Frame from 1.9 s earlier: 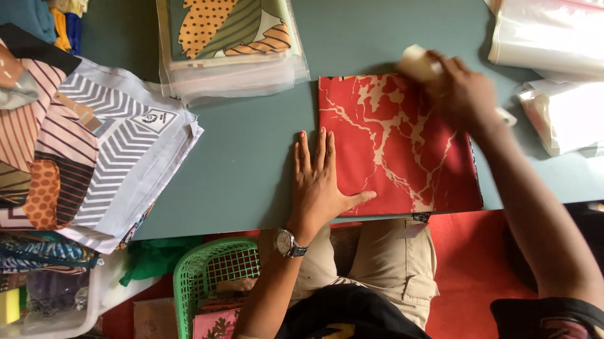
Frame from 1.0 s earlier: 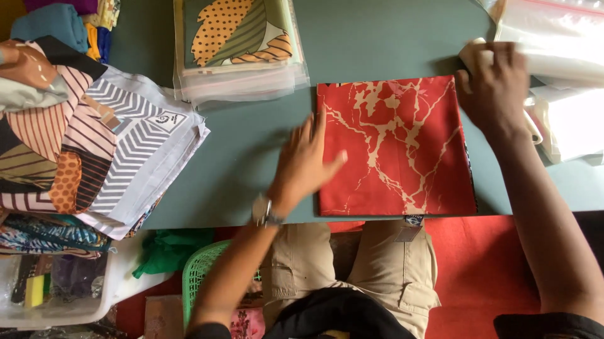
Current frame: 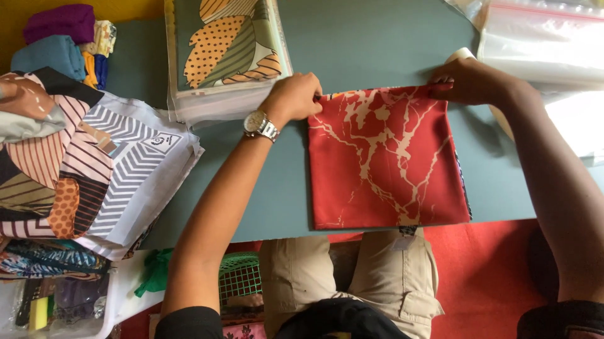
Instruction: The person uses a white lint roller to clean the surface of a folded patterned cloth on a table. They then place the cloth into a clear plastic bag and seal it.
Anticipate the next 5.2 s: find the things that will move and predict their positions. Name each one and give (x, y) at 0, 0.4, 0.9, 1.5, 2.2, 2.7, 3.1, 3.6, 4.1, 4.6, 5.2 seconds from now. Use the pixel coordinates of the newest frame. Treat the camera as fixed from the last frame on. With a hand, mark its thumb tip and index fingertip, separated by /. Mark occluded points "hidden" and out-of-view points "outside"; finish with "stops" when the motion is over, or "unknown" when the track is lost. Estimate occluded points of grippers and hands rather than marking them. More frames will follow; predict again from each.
red patterned folded cloth: (387, 158) (386, 132) (409, 1) (378, 155) stops
white lint roller: (486, 92) (486, 92) (486, 92) (486, 92) (486, 92) (467, 86) (344, 198) (348, 177) (343, 110) (367, 165) (416, 105)
left hand: (308, 108)/(304, 106) (309, 76)/(306, 87) unknown
right hand: (433, 95)/(431, 94) (483, 63)/(463, 58) (556, 14)/(557, 24) (450, 211)/(441, 209) (461, 105)/(485, 64) (449, 99)/(451, 70) (317, 220)/(302, 195) (318, 200)/(305, 176) (315, 126)/(301, 97) (354, 174)/(335, 157) (393, 117)/(380, 85)

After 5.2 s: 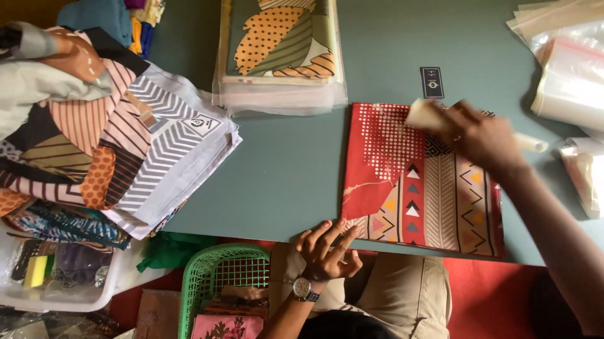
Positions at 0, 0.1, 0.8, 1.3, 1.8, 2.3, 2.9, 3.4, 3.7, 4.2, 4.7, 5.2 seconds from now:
white lint roller: (469, 129) (488, 110) (469, 174) (466, 259) (522, 250) (511, 159) (494, 139) (517, 134) (543, 141) (525, 180) (547, 219) (545, 262)
left hand: (353, 251)/(356, 229) (353, 251)/(356, 228) (356, 252)/(358, 228) (361, 220)/(360, 201) stops
right hand: (440, 137)/(435, 103) (449, 114)/(450, 79) (433, 169)/(441, 132) (434, 252)/(445, 212) (483, 231)/(497, 196) (475, 155)/(478, 121) (456, 135)/(461, 101) (486, 122)/(495, 92) (510, 125)/(526, 97) (491, 167)/(503, 136) (503, 201)/(523, 168) (505, 233)/(532, 206)

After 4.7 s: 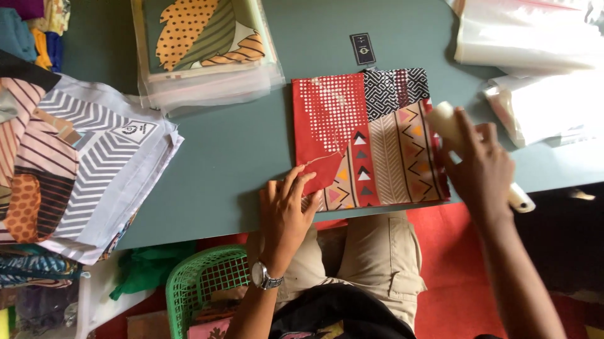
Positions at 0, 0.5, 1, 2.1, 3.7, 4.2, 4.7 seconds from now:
white lint roller: (477, 154) (481, 193) (499, 197) (438, 11) (439, 18) stops
right hand: (443, 147)/(453, 113) (449, 177)/(466, 146) (476, 181)/(495, 148) (422, 12)/outside outside unknown

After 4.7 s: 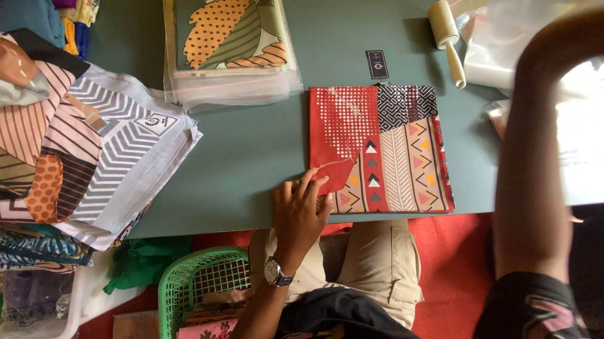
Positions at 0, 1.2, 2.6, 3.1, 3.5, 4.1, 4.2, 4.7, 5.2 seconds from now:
clear plastic zip bag: hidden (453, 181) (386, 121) (386, 115) (385, 98) (365, 61) (363, 51) (364, 27) (369, 34)
left hand: (328, 195)/(325, 181) (362, 199)/(366, 174) (359, 111)/(355, 71) (358, 111)/(357, 86) (352, 101)/(350, 89) (347, 93)/(345, 80) (345, 87)/(346, 78) (344, 50)/(345, 39) (352, 62)/(348, 52)

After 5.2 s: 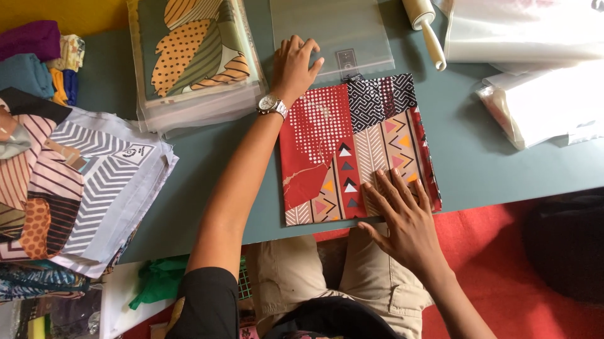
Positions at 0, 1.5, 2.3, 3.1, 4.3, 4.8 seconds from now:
red patterned folded cloth: (357, 150) (354, 148) (356, 157) (352, 178) stops
left hand: (321, 60)/(315, 51) (333, 91)/(316, 92) (324, 100)/(309, 104) (381, 111)/(373, 97) (362, 107)/(374, 115) (360, 112)/(384, 109)
right hand: (358, 224)/(365, 182) (427, 204)/(430, 218) (424, 199)/(457, 198) (425, 230)/(443, 239) (414, 231)/(424, 222) (407, 231)/(431, 220)

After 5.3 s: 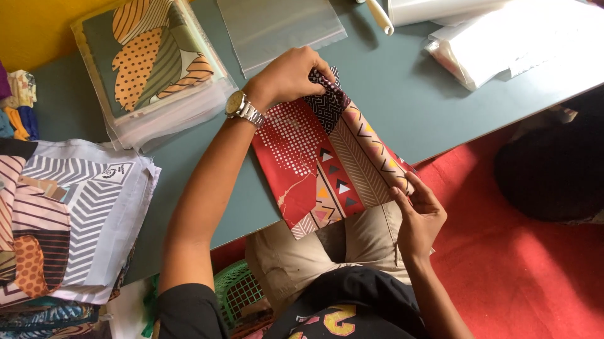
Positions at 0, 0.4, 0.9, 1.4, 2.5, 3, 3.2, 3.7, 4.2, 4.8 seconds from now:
red patterned folded cloth: (327, 153) (324, 152) (324, 155) (320, 157) (331, 150) (333, 150) (333, 150) (333, 136) (337, 133) (338, 129)
left hand: (320, 88)/(333, 84) (320, 80)/(330, 80) (305, 94)/(332, 82) (305, 92)/(326, 90) (343, 77)/(338, 80) (349, 79)/(345, 66) (349, 79)/(354, 77) (350, 62)/(362, 60) (352, 58)/(358, 56) (311, 77)/(313, 61)
right hand: (393, 188)/(409, 173) (393, 193)/(408, 178) (390, 197)/(404, 181) (399, 193)/(399, 188) (402, 184)/(410, 174) (404, 184)/(411, 175) (406, 183)/(406, 177) (400, 166)/(393, 162) (407, 156)/(420, 160) (402, 80)/(414, 85)

